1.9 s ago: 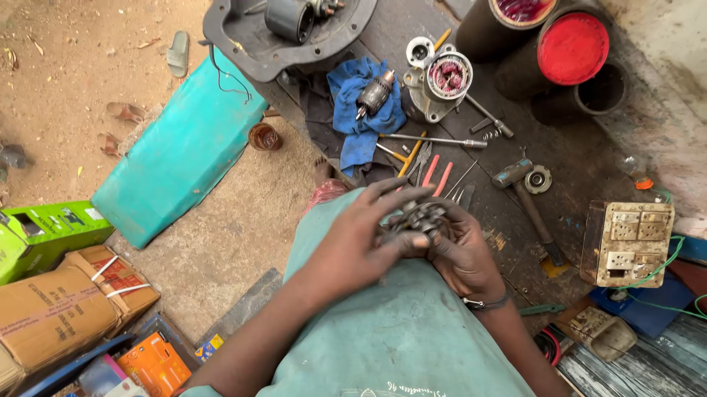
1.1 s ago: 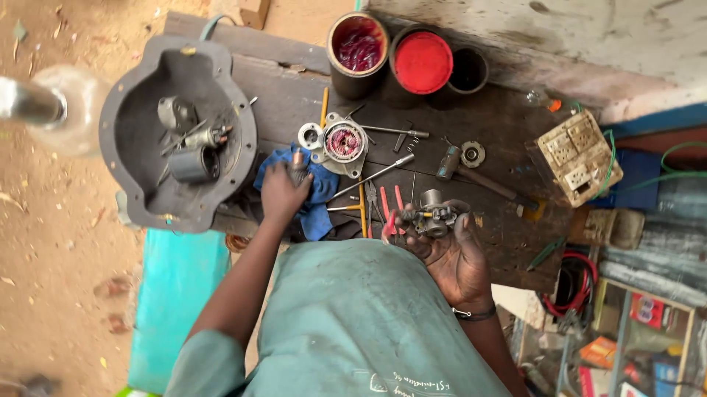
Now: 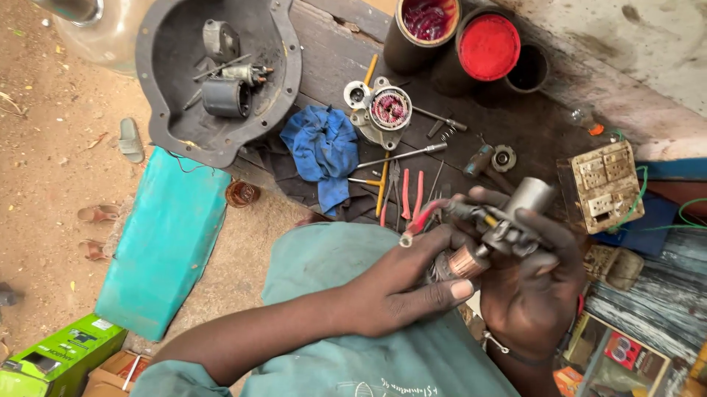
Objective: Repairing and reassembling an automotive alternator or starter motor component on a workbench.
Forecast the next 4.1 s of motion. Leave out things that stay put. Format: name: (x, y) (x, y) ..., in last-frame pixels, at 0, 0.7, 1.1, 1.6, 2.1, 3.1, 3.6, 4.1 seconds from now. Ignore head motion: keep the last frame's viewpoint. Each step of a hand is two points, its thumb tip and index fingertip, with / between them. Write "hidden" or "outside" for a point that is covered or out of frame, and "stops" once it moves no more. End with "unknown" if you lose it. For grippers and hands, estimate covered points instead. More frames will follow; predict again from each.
motor armature with copper commutator: (451, 268) (416, 324) (424, 327) (441, 319) (429, 329) (431, 288) (432, 293) (439, 297)
brush holder plate with red-tipped lead: (504, 230) (473, 270) (468, 266) (479, 260) (468, 257) (449, 227) (446, 232) (450, 239)
steel cylindrical socket: (529, 198) (500, 245) (494, 239) (506, 235) (490, 228) (458, 198) (450, 202) (455, 207)
left hand: (463, 288)/(468, 259) (445, 307)/(462, 236) (435, 260)/(467, 220) (449, 247)/(468, 235) (453, 253)/(482, 218) (436, 209)/(442, 207) (427, 207)/(434, 220) (432, 214)/(429, 226)
right hand: (551, 265)/(522, 219) (489, 312)/(523, 206) (509, 300)/(507, 203) (513, 288)/(496, 192) (504, 280)/(473, 211) (468, 243)/(471, 208) (461, 242)/(472, 229) (467, 256)/(470, 234)

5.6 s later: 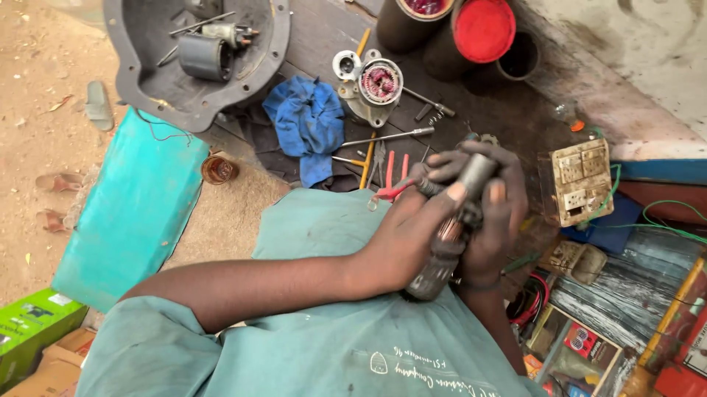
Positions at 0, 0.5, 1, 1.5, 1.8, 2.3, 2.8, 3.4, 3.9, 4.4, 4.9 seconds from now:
motor armature with copper commutator: (435, 267) (431, 268) (411, 284) (411, 293) (406, 287) (403, 285) (408, 286) (406, 290) (407, 293) (413, 278) (436, 293)
brush holder plate with red-tipped lead: (461, 207) (448, 197) (441, 222) (440, 230) (439, 234) (427, 228) (429, 228) (423, 234) (423, 248) (430, 252) (464, 284)
steel cylindrical socket: (474, 176) (456, 168) (454, 196) (453, 204) (448, 206) (429, 200) (429, 198) (425, 204) (424, 207) (445, 215) (546, 169)
left hand: (460, 195)/(481, 190) (451, 189)/(446, 184) (440, 247)/(433, 201) (445, 287)/(438, 213) (422, 226)/(438, 216) (408, 204)/(428, 212) (413, 209)/(420, 217) (413, 220)/(427, 222) (423, 236)/(411, 243) (443, 296)/(435, 221) (456, 339)/(472, 255)
right hand: (502, 186)/(471, 151) (479, 172)/(452, 149) (471, 199)/(460, 178) (477, 204)/(462, 179) (475, 205)/(456, 180) (447, 189)/(427, 175) (444, 187)/(426, 175) (436, 194)/(422, 181) (441, 193)/(425, 178) (467, 200)/(453, 178) (574, 164)/(584, 133)

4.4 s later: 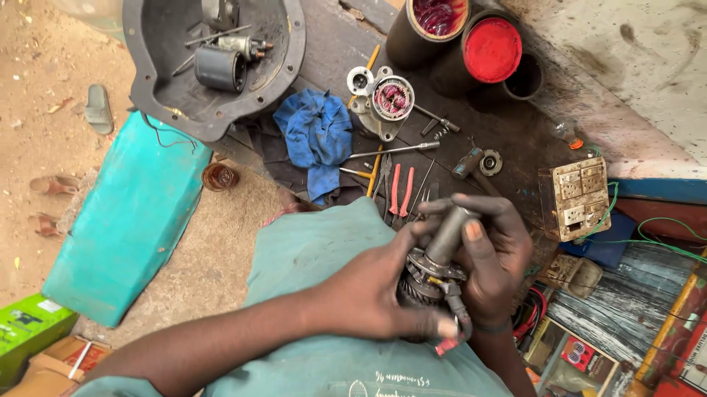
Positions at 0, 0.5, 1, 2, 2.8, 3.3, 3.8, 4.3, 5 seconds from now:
motor armature with copper commutator: (418, 296) (440, 311) (412, 262) (378, 270) (367, 320) (357, 301) (306, 278) (201, 256) (106, 216)
brush holder plate with red-tipped lead: (434, 270) (468, 303) (426, 232) (377, 237) (367, 296) (355, 280) (305, 247) (185, 226) (77, 194)
steel cylindrical socket: (450, 234) (547, 193) (454, 198) hidden (433, 206) stops
black cylindrical motor housing: (220, 68) (220, 68) (220, 68) (220, 68) (220, 68) (220, 68) (220, 68) (220, 68) (233, 125)
left hand: (448, 314)/(439, 239) (460, 357)/(476, 275) (450, 288)/(447, 231) (405, 275)/(375, 227) (392, 319)/(360, 283) (383, 305)/(353, 264) (327, 280)/(297, 237) (223, 246)/(177, 218) (111, 204)/(79, 188)
right hand: (472, 221)/(458, 199) (573, 190)/(582, 161) (448, 198)/(457, 191) (410, 259)/(402, 221) (422, 324)/(407, 298) (418, 308)/(419, 288) (388, 291)/(366, 280) (247, 140)/(251, 137) (201, 153)/(195, 98)

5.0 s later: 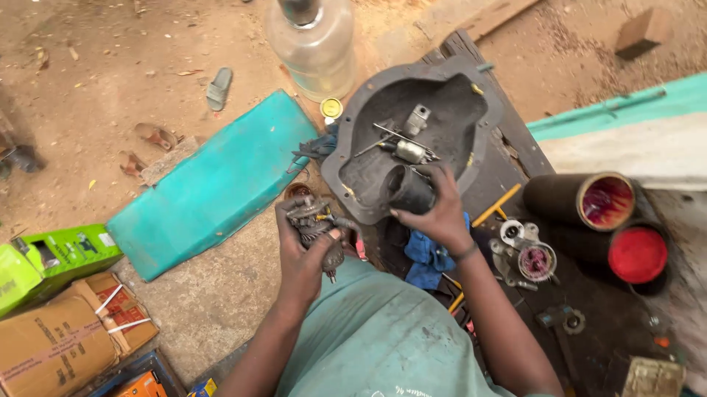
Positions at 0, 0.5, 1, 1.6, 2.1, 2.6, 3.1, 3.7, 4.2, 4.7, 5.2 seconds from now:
motor armature with copper commutator: (320, 239) (428, 277) (564, 324) (551, 353) (548, 384) outside (508, 385) (529, 386) (553, 370) (586, 389) (522, 376)
brush holder plate with red-tipped lead: (308, 211) (442, 244) (589, 278) (573, 313) (574, 362) outside (541, 371) (584, 385) (611, 365) (646, 395) (574, 394)
black cylindrical motor housing: (411, 191) (533, 318) (509, 371) (508, 385) outside outside outside outside (484, 384) (484, 383) (472, 361)
left hand: (334, 234)/(308, 204) (449, 288)/(446, 237) (589, 322)/(583, 265) (572, 357)/(569, 293) outside/(568, 335) outside/(547, 378) outside/(503, 354) outside/(473, 388) outside/(485, 356) outside/(489, 353) (489, 373)/(496, 336)
right hand: (394, 212)/(415, 169) (561, 335)/(542, 272) (487, 388)/(552, 305) (540, 373)/(552, 339) outside/(542, 346) outside/(549, 388) outside/(553, 370) outside/(565, 383) outside/(554, 349) outside/(573, 359) (506, 391)/(552, 356)

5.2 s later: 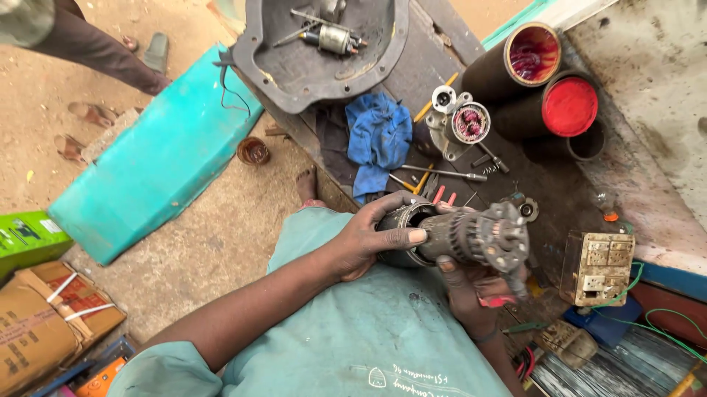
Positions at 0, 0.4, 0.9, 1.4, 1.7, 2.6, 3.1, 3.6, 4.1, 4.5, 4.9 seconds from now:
motor armature with copper commutator: (455, 236) (447, 226) (466, 254) (463, 248) (454, 251) (416, 241) (422, 245) (414, 233) (410, 228) stops
brush holder plate with red-tipped lead: (505, 237) (493, 217) (521, 254) (503, 249) (486, 249) (450, 246) (465, 252) (449, 230) (440, 225) (436, 215) (435, 214)
black cylindrical motor housing: (405, 235) (405, 234) (425, 252) (424, 252) (420, 256) (398, 242) (395, 247) (396, 247) (393, 248) (398, 245) (396, 241)
left hand: (418, 237)/(430, 209) (422, 230)/(440, 203) (439, 251)/(455, 227) (437, 249)/(455, 230) (432, 252)/(449, 234) (406, 207)/(433, 219) (420, 272)/(432, 217) (414, 252)/(422, 211) (411, 249)/(415, 211) (410, 239)/(413, 211) (407, 238)/(419, 205)
right hand: (441, 253)/(481, 209) (442, 253)/(481, 204) (458, 305)/(487, 247) (463, 396)/(477, 329) (419, 315)/(433, 258) (410, 265)/(443, 220) (427, 268)/(454, 237) (421, 256)/(440, 210) (417, 256)/(428, 224) (433, 244)/(425, 219) (432, 248)/(432, 219)

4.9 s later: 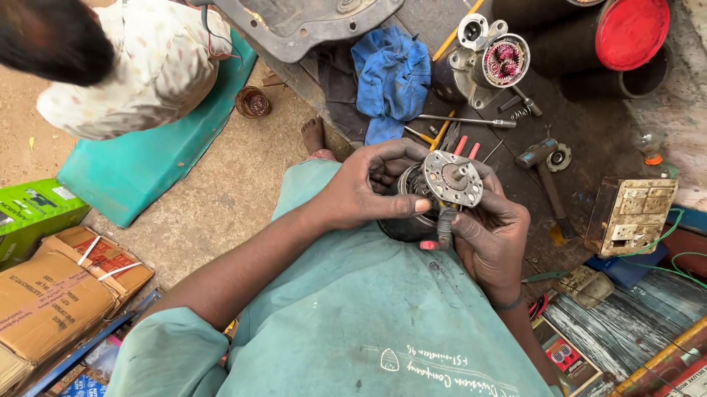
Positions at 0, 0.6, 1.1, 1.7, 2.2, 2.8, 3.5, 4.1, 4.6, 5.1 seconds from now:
motor armature with copper commutator: (424, 190) (428, 197) (425, 194) (438, 188) (465, 183) (511, 198) (460, 199) (422, 266) (384, 284) (323, 322)
brush holder plate with red-tipped lead: (453, 179) (455, 197) (453, 196) (470, 186) (495, 185) (546, 202) (494, 202) (452, 270) (412, 290) (346, 333)
black cylindrical motor housing: (409, 211) (410, 218) (411, 208) (420, 200) (443, 194) (468, 204) (439, 207) (405, 269) (369, 285) (306, 318)
left hand: (421, 209)/(434, 168) (423, 220)/(443, 175) (419, 222)/(453, 166) (429, 153)/(461, 169) (449, 138)/(471, 161) (488, 142)/(508, 163) (460, 149)/(483, 162) (420, 223)/(443, 243) (386, 243)/(402, 268) (328, 283)/(339, 305)
right hand: (450, 218)/(450, 184) (478, 196)/(474, 169) (465, 196)/(466, 183) (488, 182)/(486, 174) (511, 181)/(515, 174) (564, 202)/(577, 191) (524, 251)/(542, 224) (440, 319)/(447, 301) (474, 369)/(482, 345) outside/(398, 396)

